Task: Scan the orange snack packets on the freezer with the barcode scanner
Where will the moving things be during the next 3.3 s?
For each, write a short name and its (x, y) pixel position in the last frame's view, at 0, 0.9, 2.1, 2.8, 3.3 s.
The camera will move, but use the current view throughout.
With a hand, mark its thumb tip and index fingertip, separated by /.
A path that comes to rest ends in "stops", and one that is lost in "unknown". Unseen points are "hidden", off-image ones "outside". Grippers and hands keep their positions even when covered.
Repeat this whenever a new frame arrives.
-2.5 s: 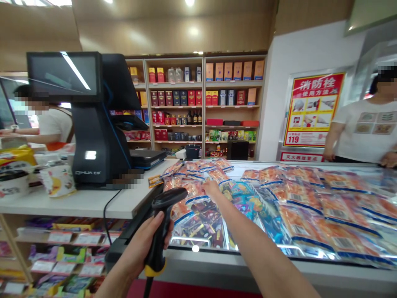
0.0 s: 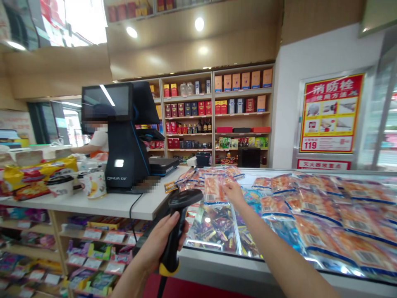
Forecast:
black and yellow barcode scanner: (177, 223) (233, 214) (197, 207) (220, 204) (224, 195)
orange snack packet: (214, 189) (274, 186) hidden hidden hidden
orange snack packet: hidden hidden (235, 188) (248, 176) (300, 171)
left hand: (179, 213)/(187, 222) (237, 208)/(238, 216) (201, 199)/(206, 207) (225, 195)/(230, 203) (228, 187)/(232, 197)
right hand: (222, 186)/(221, 191) (287, 183)/(285, 188) (238, 184)/(239, 187) (256, 175)/(254, 176) (308, 169)/(310, 171)

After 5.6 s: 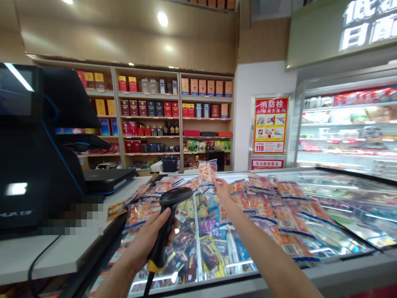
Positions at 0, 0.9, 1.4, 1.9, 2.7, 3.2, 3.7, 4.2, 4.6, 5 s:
black and yellow barcode scanner: (166, 220) (183, 212) (166, 215) (155, 218) (165, 223) (183, 218) (169, 219) (142, 225) (139, 226) (150, 228)
orange snack packet: (208, 173) (279, 184) (275, 183) stops
orange snack packet: hidden (200, 184) (200, 184) (199, 185) (203, 179) (226, 178) (243, 192) stops
orange snack packet: hidden hidden hidden hidden hidden hidden hidden (187, 188) (191, 185) (191, 177)
left hand: (173, 209)/(175, 220) (187, 202)/(190, 211) (170, 205)/(174, 216) (158, 208)/(162, 219) (170, 210)/(174, 219) (188, 207)/(192, 213) (174, 207)/(177, 217) (148, 214)/(150, 224) (145, 215)/(147, 226) (156, 216)/(160, 225)
right hand: (216, 182)/(215, 180) (285, 182)/(288, 182) (234, 169)/(234, 168) (203, 184)/(204, 186) (211, 178)/(210, 179) (235, 177)/(234, 178) (249, 180)/(249, 178) (194, 187)/(197, 191) (192, 190)/(193, 192) (201, 184)/(200, 184)

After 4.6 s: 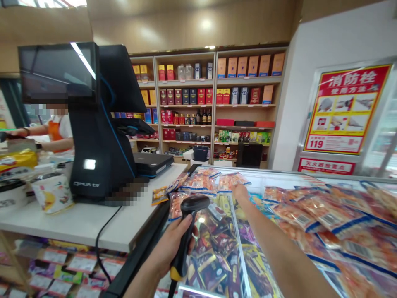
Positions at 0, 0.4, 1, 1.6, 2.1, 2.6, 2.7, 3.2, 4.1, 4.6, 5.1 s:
black and yellow barcode scanner: (187, 228) (207, 245) (254, 258) (252, 252) (163, 246) (150, 243) (151, 247) outside outside outside outside
orange snack packet: (233, 181) (241, 174) (307, 178) (396, 205) (372, 207) hidden hidden hidden hidden hidden hidden
orange snack packet: hidden hidden hidden hidden (204, 185) (202, 186) (204, 185) (249, 180) (283, 186) (309, 243) (341, 295)
left hand: (192, 216)/(195, 229) (216, 231)/(217, 241) (266, 241)/(265, 261) (258, 238)/(260, 258) (167, 229)/(174, 248) (154, 228)/(163, 244) (157, 230)/(166, 247) (240, 278)/outside (292, 294)/outside outside outside
right hand: (233, 187)/(233, 189) (250, 183)/(249, 183) (306, 186)/(300, 185) (362, 188)/(360, 181) (221, 185)/(221, 192) (209, 187)/(209, 190) (213, 188)/(213, 190) (262, 190)/(257, 188) (300, 200)/(291, 197) (343, 273)/(330, 263) (343, 291)/(334, 268)

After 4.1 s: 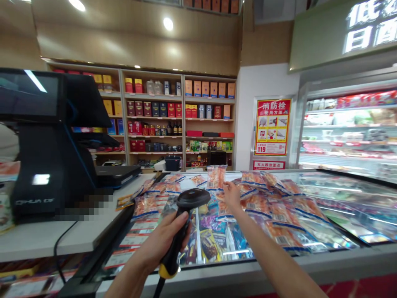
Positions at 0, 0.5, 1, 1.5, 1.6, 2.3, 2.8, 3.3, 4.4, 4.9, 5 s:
black and yellow barcode scanner: (183, 223) (177, 236) (177, 247) (122, 255) (108, 257) (73, 266) (84, 263) (87, 259) (174, 234) (180, 232) (177, 233)
orange snack packet: (216, 178) (226, 208) (236, 230) (237, 236) stops
orange snack packet: hidden (150, 205) (150, 205) (150, 205) (150, 205) (153, 215) (158, 221) (162, 214) hidden (250, 204) (250, 204)
left hand: (188, 213)/(189, 230) (183, 225)/(183, 240) (182, 235)/(184, 248) (129, 239)/(134, 251) (118, 241)/(123, 253) (79, 249)/(87, 262) (94, 246)/(104, 254) (98, 243)/(106, 254) (178, 224)/(182, 237) (185, 223)/(186, 234) (183, 224)/(185, 235)
right hand: (225, 185)/(223, 184) (237, 217)/(236, 217) (235, 226)/(235, 217) (194, 216)/(194, 211) (181, 212)/(181, 208) (155, 216)/(156, 211) (167, 221)/(160, 221) (172, 206)/(176, 206) unknown

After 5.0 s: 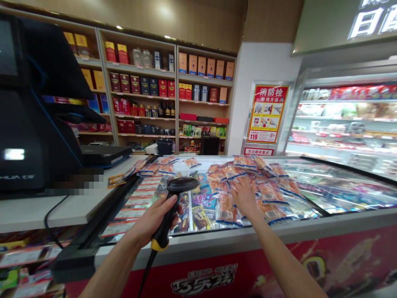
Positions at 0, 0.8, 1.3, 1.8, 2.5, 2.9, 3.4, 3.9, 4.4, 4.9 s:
black and yellow barcode scanner: (172, 205) (128, 199) (129, 189) (132, 188) (119, 206) (111, 208) (125, 209) (138, 202) (131, 199) (103, 208)
orange snack packet: (192, 162) (191, 163) (191, 163) (167, 180) hidden hidden (188, 168) (194, 173) (207, 183) (207, 183)
left hand: (178, 197)/(179, 207) (133, 189)/(138, 200) (131, 181)/(138, 191) (132, 182)/(140, 191) (121, 193)/(128, 203) (118, 192)/(125, 203) (129, 196)/(136, 208) (144, 191)/(149, 202) (138, 188)/(141, 198) (110, 195)/(118, 208)
right hand: (234, 190)/(233, 183) (181, 161)/(184, 156) (187, 161)/(192, 159) (169, 166)/(171, 161) unknown

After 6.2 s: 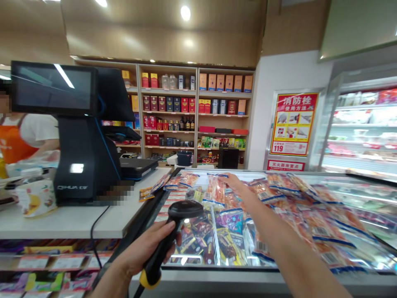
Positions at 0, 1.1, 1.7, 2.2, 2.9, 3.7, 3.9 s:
black and yellow barcode scanner: (171, 233) (172, 212) (152, 212) (151, 212) (179, 223) (182, 215) (178, 214)
orange snack packet: (216, 189) (229, 176) hidden hidden hidden hidden hidden
orange snack packet: (188, 179) (188, 179) (188, 179) (197, 178) (215, 177) (218, 175) (230, 174)
left hand: (175, 222)/(179, 236) (177, 201)/(180, 212) (157, 202)/(160, 213) (155, 203)/(161, 211) (184, 210)/(188, 221) (184, 201)/(192, 208) (180, 201)/(188, 209)
right hand: (219, 179)/(219, 178) (232, 167)/(234, 164) (216, 173)/(219, 172) unknown

